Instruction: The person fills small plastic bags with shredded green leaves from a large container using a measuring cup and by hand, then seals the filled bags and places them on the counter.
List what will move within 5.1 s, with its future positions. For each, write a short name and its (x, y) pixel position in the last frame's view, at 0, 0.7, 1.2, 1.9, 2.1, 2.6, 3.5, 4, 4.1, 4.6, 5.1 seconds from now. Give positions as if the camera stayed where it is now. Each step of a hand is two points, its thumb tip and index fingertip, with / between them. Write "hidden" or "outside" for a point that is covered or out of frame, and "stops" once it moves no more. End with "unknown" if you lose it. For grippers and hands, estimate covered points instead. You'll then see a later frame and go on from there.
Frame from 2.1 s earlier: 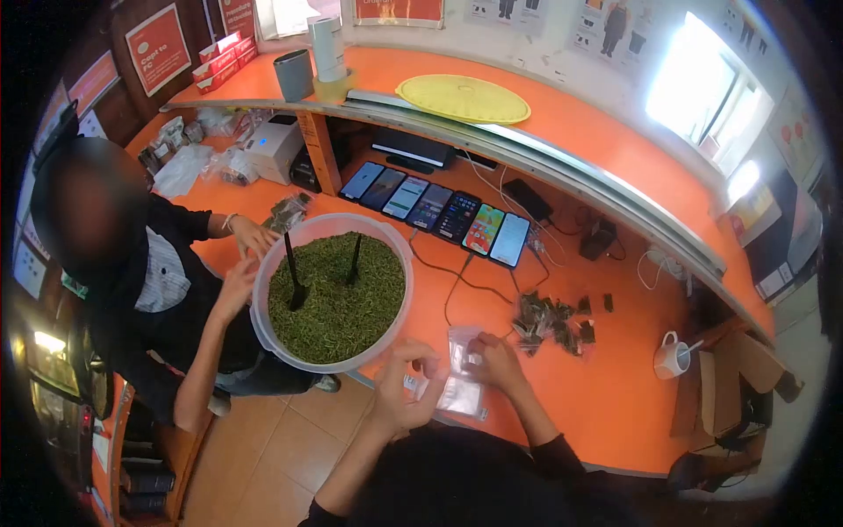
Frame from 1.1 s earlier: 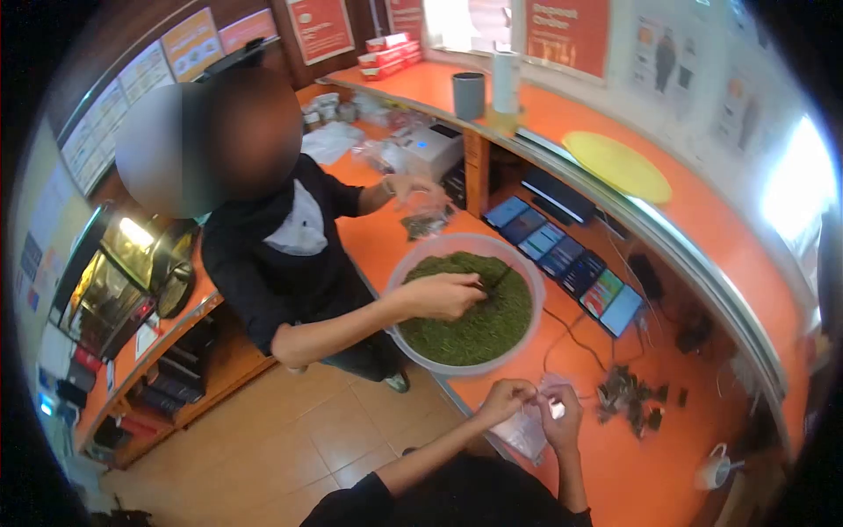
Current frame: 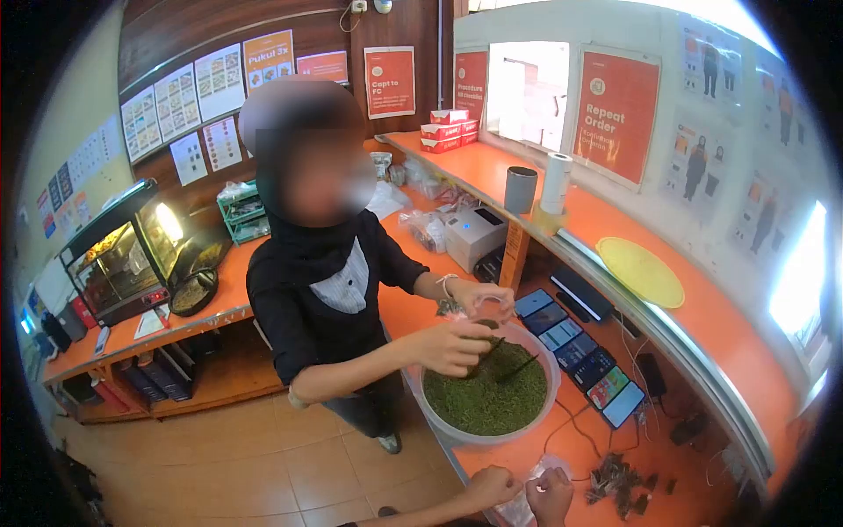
small clear zip bag: (529, 485) (523, 479) (518, 471) (449, 401) (444, 359) (464, 368) (483, 364) (496, 369) (499, 372) (494, 390) (489, 398)
left hand: (519, 489)/(506, 487) (524, 493)/(529, 459) (512, 485)/(510, 457) (453, 407)/(448, 397) (456, 369)/(448, 360) (472, 379)/(462, 345) (493, 371)/(479, 343) (506, 377)/(492, 354) (496, 371)/(485, 357) (482, 375)/(481, 372) (483, 383)/(480, 383)
right hand: (533, 477)/(541, 467) (528, 473)/(531, 470) (558, 437)/(558, 439) (532, 357)/(531, 351) (515, 349)/(516, 345) (542, 349)/(541, 350) (554, 354)/(553, 343) (500, 376)/(503, 355) (503, 374)/(508, 362) (513, 381)/(516, 379) (507, 387)/(511, 385)

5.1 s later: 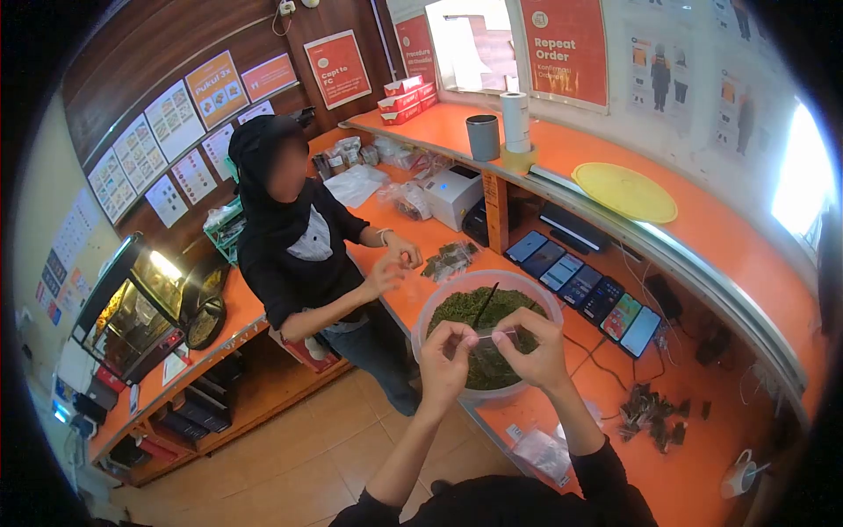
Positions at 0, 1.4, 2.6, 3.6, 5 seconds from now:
small clear zip bag: (485, 350) (645, 460) stops
small clear zip bag: hidden (574, 421) (554, 440) (550, 431) (476, 369)
left hand: (475, 337)/(472, 337) (555, 424)/(559, 422) (560, 434)/(556, 437) (553, 435)/(558, 401) (490, 384)/(481, 344)
right hand: (498, 336)/(502, 333) (573, 429)/(580, 425) (559, 436)/(562, 438) (562, 426)/(567, 426) (531, 307)/(540, 308)

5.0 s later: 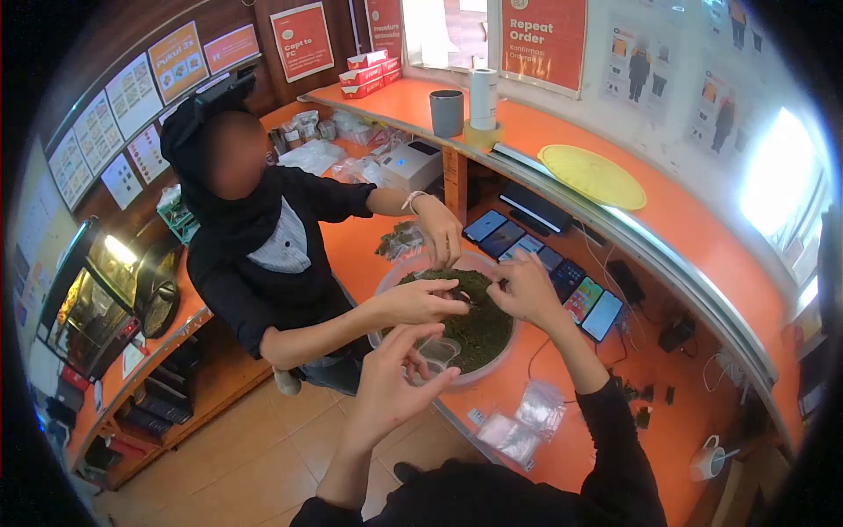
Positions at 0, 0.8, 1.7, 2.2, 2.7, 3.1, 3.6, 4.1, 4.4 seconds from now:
black plastic spoon: (485, 298) (463, 280) hidden hidden hidden (474, 308) stops
small clear zip bag: (436, 356) (457, 324) (444, 309) (439, 335) (501, 393) (564, 417) (621, 410) (621, 410) hidden
small clear zip bag: hidden hidden hidden hidden hidden hidden (536, 406) (504, 423) (494, 427)
left hand: (453, 373)/(442, 330) (466, 319)/(446, 290) (460, 311)/(437, 287) (429, 322)/(429, 322) (491, 373)/(490, 373) (551, 388)/(551, 390) (494, 412)/(488, 428) (497, 412)/(501, 413) (491, 421)/(491, 414)
right hand: (493, 290)/(502, 290) (483, 284)/(486, 273) (452, 309)/(450, 294) (449, 325)/(455, 323) (527, 383)/(539, 381) (595, 409)/(606, 412) (536, 412)/(541, 411) (513, 415)/(516, 407) (500, 431)/(502, 428)

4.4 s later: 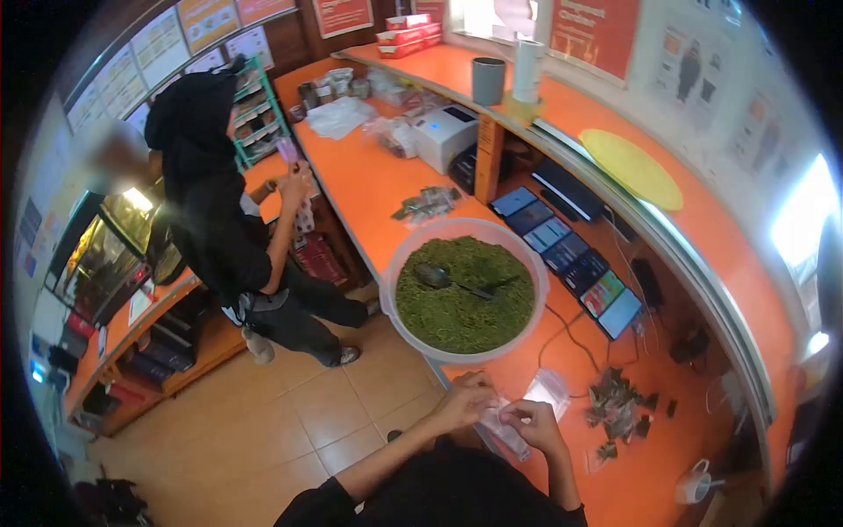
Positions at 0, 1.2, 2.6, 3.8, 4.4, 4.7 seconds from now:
black plastic spoon: (499, 285) (499, 285) (487, 275) (491, 225) (481, 282) (483, 279)
small clear zip bag: (497, 412) (521, 401) (474, 394) (461, 254) (440, 240) (473, 259)
left hand: (495, 406)/(496, 398) (500, 420)/(493, 379) (463, 419)/(452, 382) (477, 266)/(456, 225) (452, 243)/(429, 215) (476, 271)/(454, 248)
right hand: (502, 417)/(505, 415) (529, 395)/(529, 395) (506, 261)/(504, 256) (523, 200)/(527, 201) (492, 272)/(491, 267) (462, 275)/(461, 246)

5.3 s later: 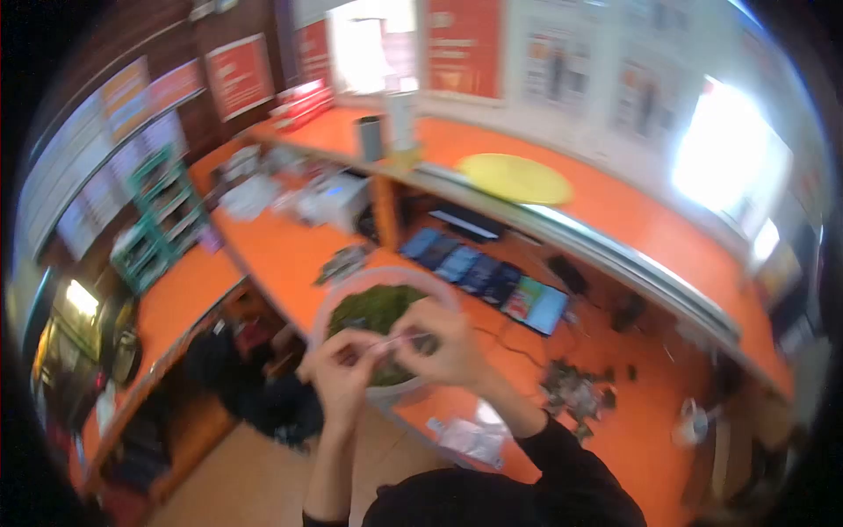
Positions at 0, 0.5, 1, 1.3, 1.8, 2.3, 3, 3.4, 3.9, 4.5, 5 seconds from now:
black plastic spoon: (399, 311) (401, 306) (401, 306) (401, 306) (401, 306) (401, 306) (401, 306) (401, 306) (402, 311) (413, 336) (415, 325)
small clear zip bag: (398, 347) (485, 372) (588, 398) (588, 398) hidden hidden hidden hidden hidden hidden hidden
small clear zip bag: hidden hidden (494, 404) (491, 408) (472, 423) (472, 433) (466, 432) (450, 426) (419, 429) (403, 432) (338, 345)
left hand: (385, 345)/(382, 345) (484, 361)/(480, 357) (469, 398)/(475, 396) (457, 415)/(462, 414) (458, 417)/(458, 416) (472, 431)/(466, 437) (466, 444)/(454, 402) (461, 433)/(446, 400) (432, 431)/(418, 412) (421, 447)/(405, 409) (357, 351)/(325, 306)
right hand: (401, 341)/(402, 335) (526, 372)/(537, 366) (497, 418)/(501, 411) (501, 408)/(502, 407) (472, 425)/(477, 423) (468, 437)/(473, 437) (476, 414)/(476, 413) (454, 413)/(459, 411) (421, 306)/(404, 299) (426, 323)/(429, 322) (433, 307)/(437, 309)

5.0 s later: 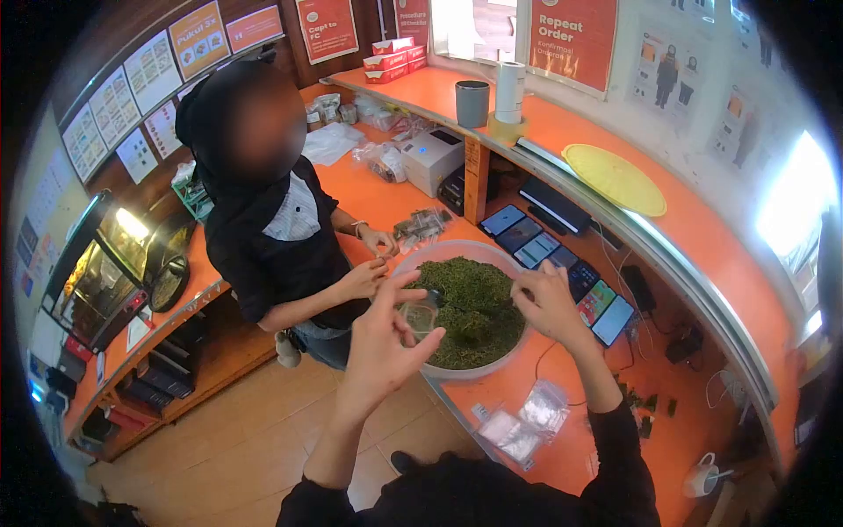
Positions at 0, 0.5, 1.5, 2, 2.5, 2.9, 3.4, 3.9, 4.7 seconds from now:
black plastic spoon: (493, 310) (473, 273) hidden hidden (498, 326) stops
small clear zip bag: (418, 320) (464, 305) (463, 298) (490, 348) (562, 411) (626, 432) stops
small clear zip bag: hidden hidden hidden hidden hidden (545, 406) (534, 412) (531, 412) (526, 415)
left hand: (437, 331)/(412, 276) (477, 316)/(465, 263) (452, 287)/(451, 282) (481, 336)/(477, 333) (548, 397)/(554, 389) (514, 403)/(528, 396) (529, 402)/(531, 404) (536, 407)/(537, 390) (512, 416)/(510, 389)
right hand: (518, 296)/(521, 299) (491, 285)/(492, 276) (480, 286)/(484, 286) (491, 335)/(500, 334) (596, 412)/(607, 417) (547, 418)/(556, 416) (531, 421)/(536, 415) (530, 421)/(533, 418) (535, 414)/(538, 412)

